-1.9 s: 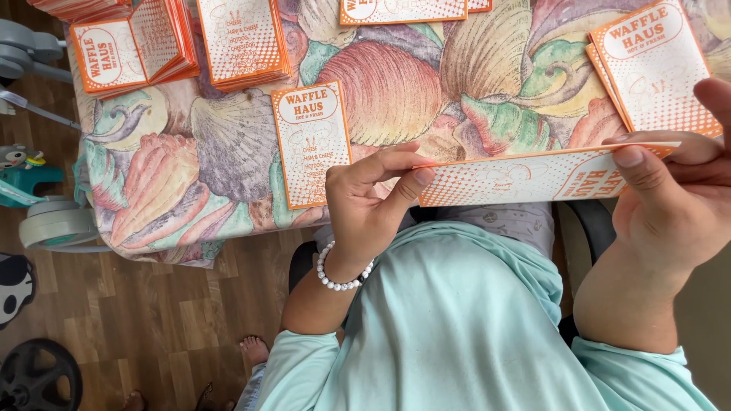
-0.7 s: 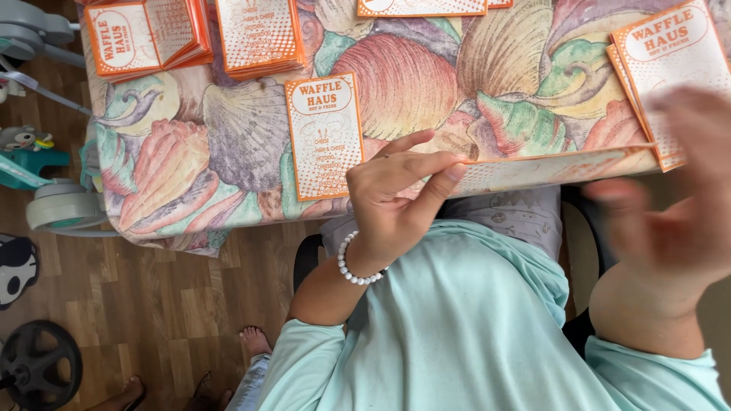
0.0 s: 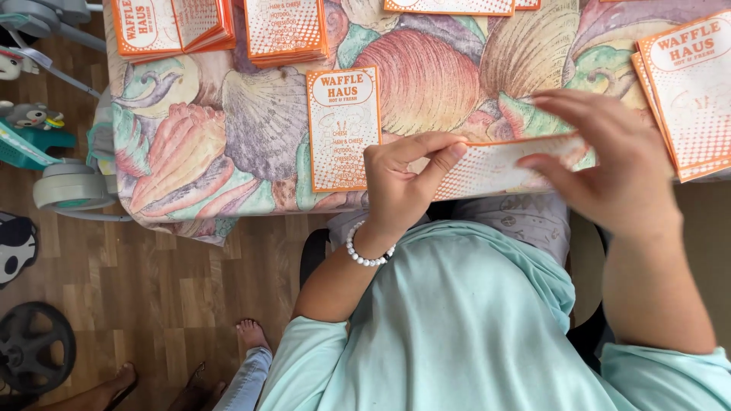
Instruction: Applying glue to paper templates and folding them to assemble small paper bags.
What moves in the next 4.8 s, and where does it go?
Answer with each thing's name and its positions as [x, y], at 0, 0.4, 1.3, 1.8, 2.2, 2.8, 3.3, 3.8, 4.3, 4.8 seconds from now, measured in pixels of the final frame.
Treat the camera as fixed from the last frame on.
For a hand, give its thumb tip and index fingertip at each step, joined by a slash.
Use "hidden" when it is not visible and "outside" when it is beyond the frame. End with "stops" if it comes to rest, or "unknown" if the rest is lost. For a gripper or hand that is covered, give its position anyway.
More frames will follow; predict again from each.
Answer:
large orange and white Waffle Haus paper bag: [506, 167] [512, 166] [506, 153] [506, 147] [503, 147] [500, 147] [521, 148] [702, 138] [684, 114] hidden
stack of large Waffle Haus paper bags: [692, 97] [692, 97] [692, 97] [692, 97] [692, 97] [692, 97] [692, 97] [692, 97] [692, 97] outside
left hand: [460, 144]/[461, 141] [444, 148]/[445, 145] [424, 131]/[423, 108] [457, 175]/[465, 138] [458, 175]/[464, 137] [457, 176]/[465, 138] [478, 186]/[471, 158] [517, 187]/[514, 165] [654, 137]/[641, 110] [725, 92]/[695, 27]
right hand: [517, 161]/[537, 106] [616, 118]/[615, 130] [551, 103]/[568, 76] [519, 122]/[541, 76] [528, 134]/[520, 90] [517, 138]/[530, 81] [613, 170]/[610, 187] [726, 139]/outside [674, 92]/[726, 76] outside

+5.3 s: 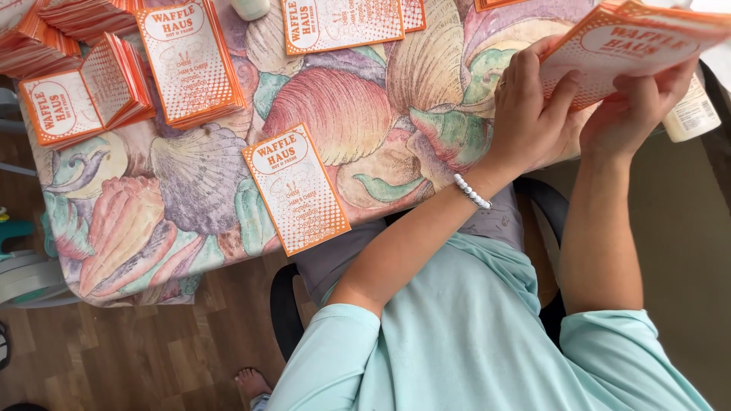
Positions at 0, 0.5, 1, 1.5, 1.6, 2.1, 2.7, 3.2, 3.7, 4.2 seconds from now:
stack of large Waffle Haus paper bags: [623, 55] [631, 54] [637, 52] [563, 50] [563, 51] [580, 61] [590, 52] [581, 61] [578, 74] [578, 74]
small Waffle Haus paper bag template: [296, 190] [296, 190] [296, 190] [296, 190] [296, 190] [296, 190] [296, 190] [298, 185] [345, 160] [406, 128]
white glue bottle with red nozzle: [690, 112] [690, 112] [690, 112] [690, 112] [690, 112] [690, 112] [690, 112] [690, 112] [690, 112] [569, 214]
left hand: [576, 78]/[557, 43] [566, 73]/[558, 57] [563, 67]/[567, 66] [514, 56]/[519, 61] [511, 58]/[515, 57] [529, 97]/[519, 69] [539, 99]/[531, 86] [354, 249]/[340, 209] [386, 207]/[374, 210] [439, 175]/[434, 169]
right hand: [623, 77]/[651, 38] [723, 36]/[717, 28] outside outside outside [687, 51]/[689, 11] [581, 90]/[589, 62] [620, 66]/[633, 23] [650, 125]/[657, 78] [520, 201]/[554, 189]

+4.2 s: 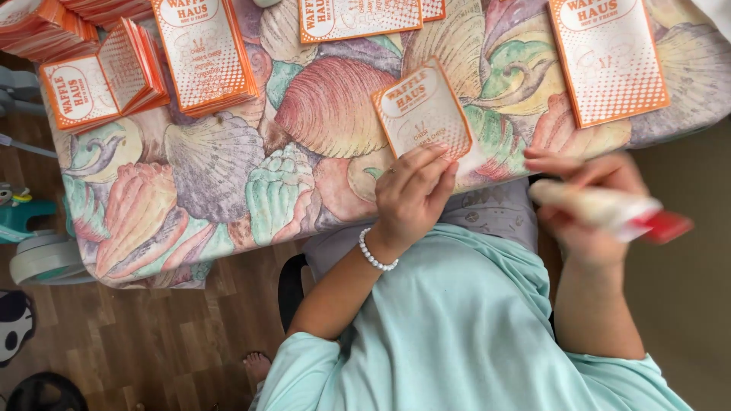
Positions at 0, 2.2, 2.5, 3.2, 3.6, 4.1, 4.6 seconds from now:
small Waffle Haus paper bag template: [423, 116] [378, 125] stops
white glue bottle with red nozzle: [603, 210] [400, 170] [393, 166] [377, 157] [374, 164] [396, 165] [416, 162]
left hand: [455, 166]/[450, 160] [386, 219]/[400, 186] [373, 210]/[399, 189] [377, 212]/[400, 188] stops
right hand: [539, 197]/[577, 185] [465, 171]/[503, 133] unknown

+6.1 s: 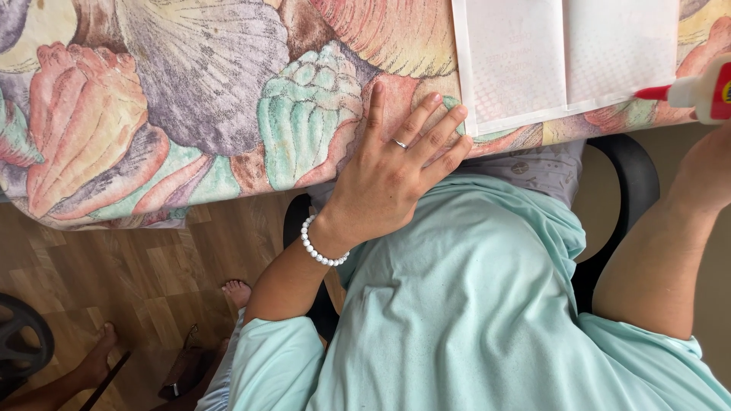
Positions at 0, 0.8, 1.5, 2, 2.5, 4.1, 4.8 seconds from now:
white glue bottle with red nozzle: hidden [704, 111] [682, 103] [691, 114] [686, 105] [722, 81] [569, 66]

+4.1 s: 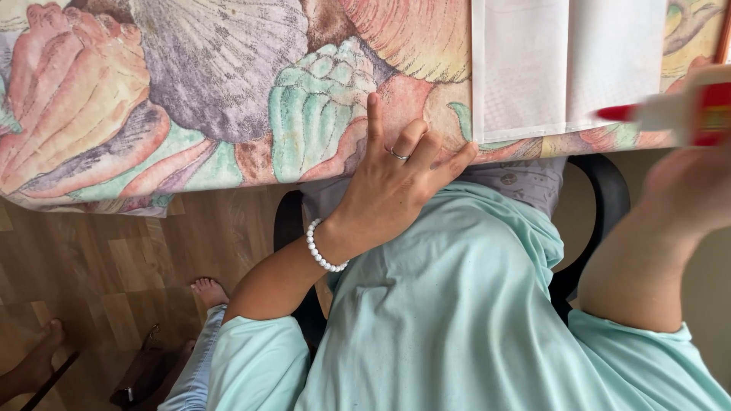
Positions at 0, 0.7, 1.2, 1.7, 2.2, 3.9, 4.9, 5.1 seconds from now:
small Waffle Haus paper bag template: [568, 62] [568, 62] [568, 62] [568, 62] [568, 62] outside [607, 145] [530, 173]
white glue bottle with red nozzle: [697, 108] [565, 81] [562, 43] [542, 7] outside outside outside outside
left hand: [420, 163]/[475, 147] [433, 164]/[474, 142] [434, 168]/[472, 143] [435, 166]/[468, 144] [434, 165]/[464, 143] outside [546, 93]/[730, 42] [480, 98]/[536, 97]
right hand: [713, 95]/[712, 79] [540, 75]/[590, 73] [546, 36]/[589, 46] outside/[566, 4] outside outside [665, 65]/[619, 10] [546, 163]/[511, 94]

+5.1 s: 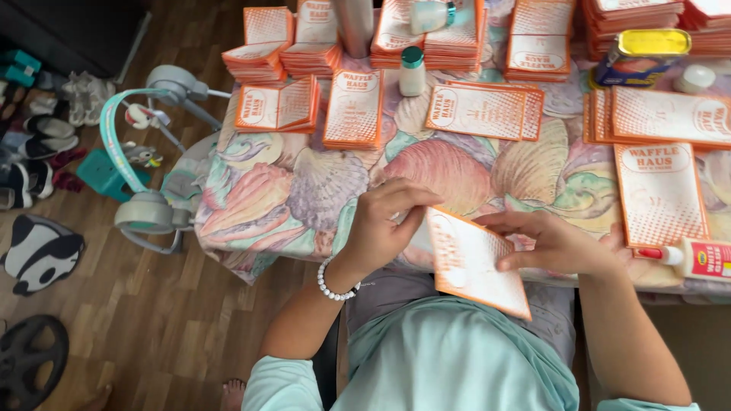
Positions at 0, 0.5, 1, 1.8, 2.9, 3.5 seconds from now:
small Waffle Haus paper bag template: [477, 260] [515, 249] [519, 238] [513, 243] [499, 259] [500, 257]
left hand: [424, 201]/[442, 199] [480, 252]/[480, 237] [496, 233]/[491, 207] [481, 222]/[486, 219] [491, 239]/[495, 235] [475, 233]/[479, 230]
right hand: [499, 264]/[476, 221] [517, 259]/[509, 226] [544, 233]/[593, 185] [555, 230]/[622, 185] [514, 236]/[521, 233] [527, 250]/[527, 230]

